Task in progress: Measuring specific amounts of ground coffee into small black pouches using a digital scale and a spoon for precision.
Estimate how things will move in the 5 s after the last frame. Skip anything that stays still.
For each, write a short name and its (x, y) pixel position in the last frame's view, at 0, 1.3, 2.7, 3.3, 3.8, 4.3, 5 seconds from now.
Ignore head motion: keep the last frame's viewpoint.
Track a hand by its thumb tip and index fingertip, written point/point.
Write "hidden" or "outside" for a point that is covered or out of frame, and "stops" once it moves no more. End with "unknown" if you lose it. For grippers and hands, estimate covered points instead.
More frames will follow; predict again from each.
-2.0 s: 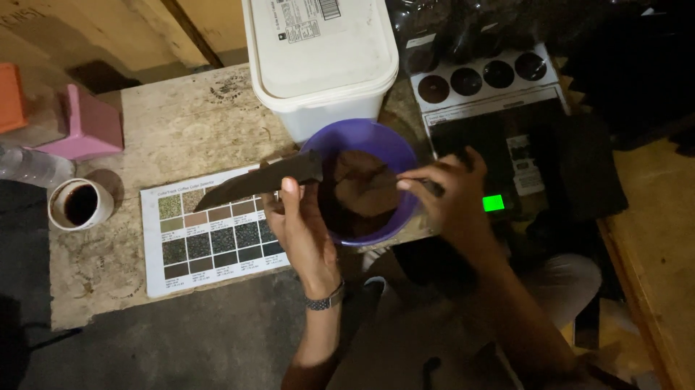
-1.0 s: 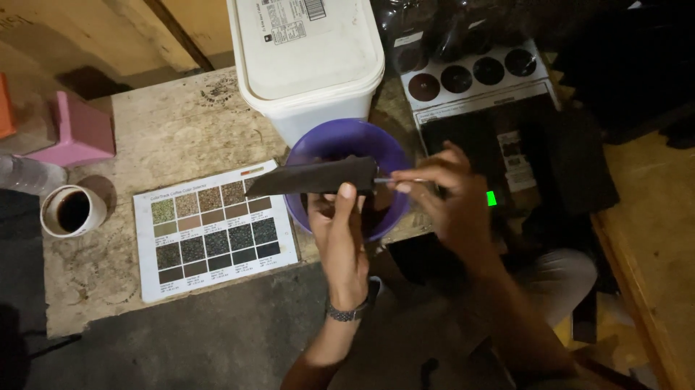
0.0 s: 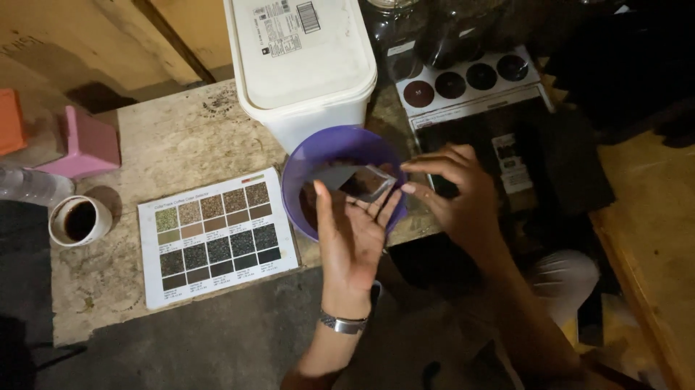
black coffee pouch: (350, 184) (388, 144) (478, 141) stops
left hand: (310, 185)/(363, 170) (348, 189)/(282, 156) (357, 184)/(306, 152) stops
right hand: (399, 186)/(403, 169) (456, 124)/(460, 116) (569, 121)/(562, 114) (557, 134)/(554, 129) (559, 134)/(550, 130) (547, 123)/(553, 116) (535, 116)/(539, 115)

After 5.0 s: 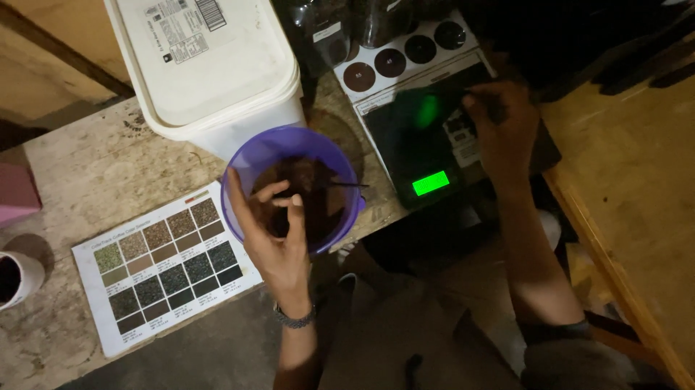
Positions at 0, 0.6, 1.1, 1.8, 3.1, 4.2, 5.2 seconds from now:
black coffee pouch: (416, 126) (352, 157) (248, 183) (177, 213) (206, 204) (242, 202) (284, 173)
metal spoon: (342, 184) hidden hidden (323, 173) (325, 170) (329, 177) (340, 175)
left hand: (296, 196)/(230, 171) (286, 188)/(364, 159) (211, 217)/(240, 153) (163, 225)/(173, 197) (212, 194)/(204, 190) (204, 228)/(230, 188) (301, 203)/(200, 189)
right hand: (468, 90)/(473, 88) (394, 128)/(404, 131) (315, 174)/(312, 162) (329, 177)/(331, 180) (315, 177)/(318, 171) (331, 181)/(328, 176) (310, 153)/(309, 150)

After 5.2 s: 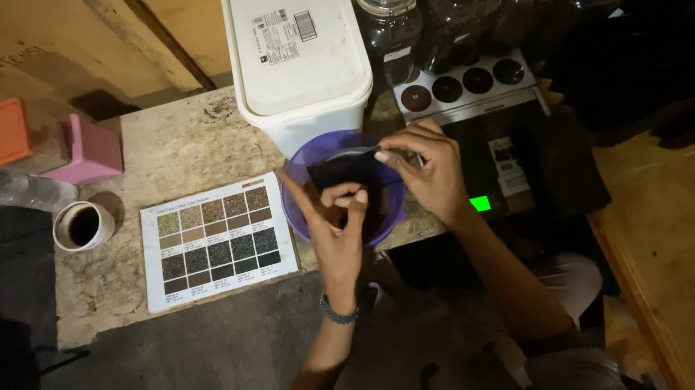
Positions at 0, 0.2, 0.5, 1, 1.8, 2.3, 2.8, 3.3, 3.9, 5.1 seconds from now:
black coffee pouch: (345, 169) (352, 167) (422, 128) (470, 144) (464, 149) (464, 149) (464, 149) (464, 149) (464, 149) (474, 144)
left hand: (362, 195)/(279, 168) (359, 193)/(285, 163) (351, 188)/(280, 162) (354, 185)/(294, 161) (358, 183)/(299, 161) (358, 183)/(297, 163) (359, 182)/(300, 163) (362, 182)/(305, 162) (363, 181)/(306, 160) (383, 187)/(376, 174)
right hand: (378, 151)/(378, 149) (384, 148)/(387, 145) (483, 118)/(489, 113) (530, 125)/(539, 115) (546, 155)/(592, 121) (538, 169)/(626, 121) (522, 166)/(580, 131) (520, 165)/(579, 132) (520, 164)/(578, 133) (534, 123)/(543, 118)

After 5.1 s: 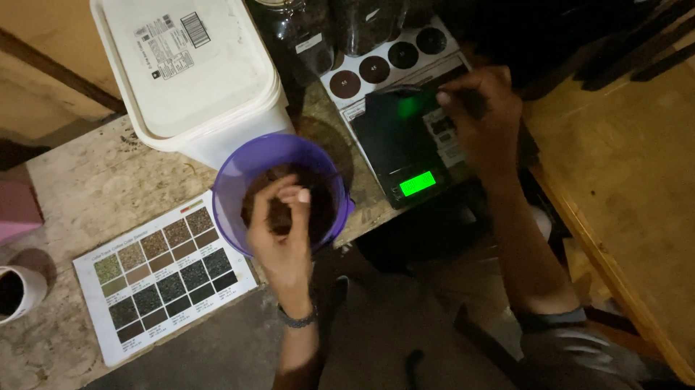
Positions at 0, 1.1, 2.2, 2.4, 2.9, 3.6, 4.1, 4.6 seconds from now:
black coffee pouch: (400, 125) (176, 217) (178, 221) (177, 222) (179, 219) (180, 219) (191, 220) (235, 217)
metal spoon: hidden (318, 186) (305, 179) (305, 176) (313, 177) (299, 197) (302, 180) (272, 196)
left hand: (301, 193)/(293, 180) (152, 248)/(173, 199) (163, 236)/(166, 200) (164, 235)/(165, 201) (165, 234)/(167, 198) (171, 234)/(170, 199) (184, 225)/(179, 203) (216, 235)/(219, 197)
right hand: (443, 96)/(449, 90) (328, 187)/(316, 177) (315, 178)/(317, 176) (313, 176)/(315, 175) (319, 179)/(318, 171) (308, 192)/(309, 195) (310, 177)/(311, 173) (279, 197)/(275, 187)

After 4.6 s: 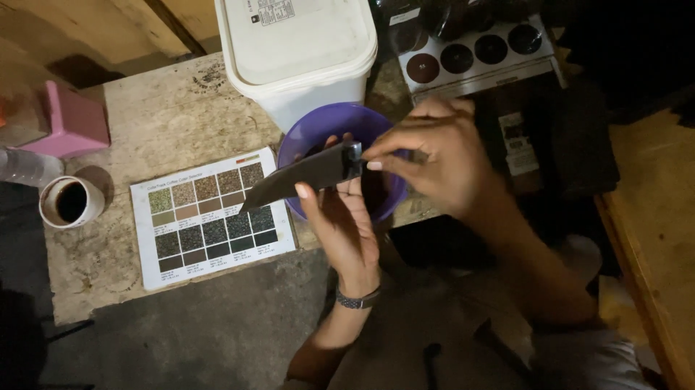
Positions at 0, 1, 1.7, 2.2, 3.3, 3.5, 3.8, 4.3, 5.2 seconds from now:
black coffee pouch: (304, 175) (376, 146) (475, 122) (481, 124) (481, 124) (481, 124) (481, 124) (489, 122) (592, 162)
left hand: (304, 187)/(308, 151) (315, 157)/(394, 146) (366, 161)/(332, 131) (374, 160)/(338, 132) (376, 158)/(345, 132) (381, 158)/(348, 132) (384, 157)/(352, 133) (490, 146)/(467, 110) (638, 152)/(628, 146)
right hand: (369, 163)/(368, 153) (418, 131)/(419, 121) (560, 104)/(565, 91) (577, 101)/(586, 77) (552, 133)/(611, 117) (561, 127)/(589, 109) (535, 119)/(554, 81) (517, 103)/(526, 90) (610, 157)/(628, 148)

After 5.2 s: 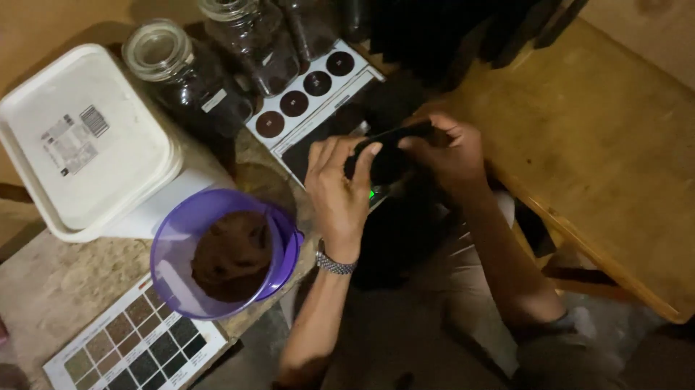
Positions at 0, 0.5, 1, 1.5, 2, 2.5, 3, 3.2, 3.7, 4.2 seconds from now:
black coffee pouch: (389, 154) (493, 142) (551, 115) (584, 82) (594, 42) (600, 16) (594, 22) (602, 12) (595, 16) (595, 16)
black coffee pouch: (400, 103) (400, 103) (400, 103) (400, 103) (400, 103) (400, 103) (400, 103) (400, 103) (400, 103) (398, 118)
left hand: (379, 145)/(371, 143) (481, 128)/(474, 125) (550, 113)/(544, 114) (583, 99)/(562, 81) (589, 75)/(577, 48) (566, 89)/(560, 57) (576, 120)/(568, 93) (579, 150)/(573, 121) (448, 153)/(450, 134) (378, 166)/(375, 154)
right hand: (400, 143)/(408, 131) (510, 114)/(527, 103) (522, 132)/(567, 109) (550, 103)/(593, 75) (555, 69)/(600, 36) (561, 50)/(603, 13) (560, 53)/(602, 20) (550, 57)/(603, 15) (532, 92)/(558, 71) (402, 144)/(425, 103)

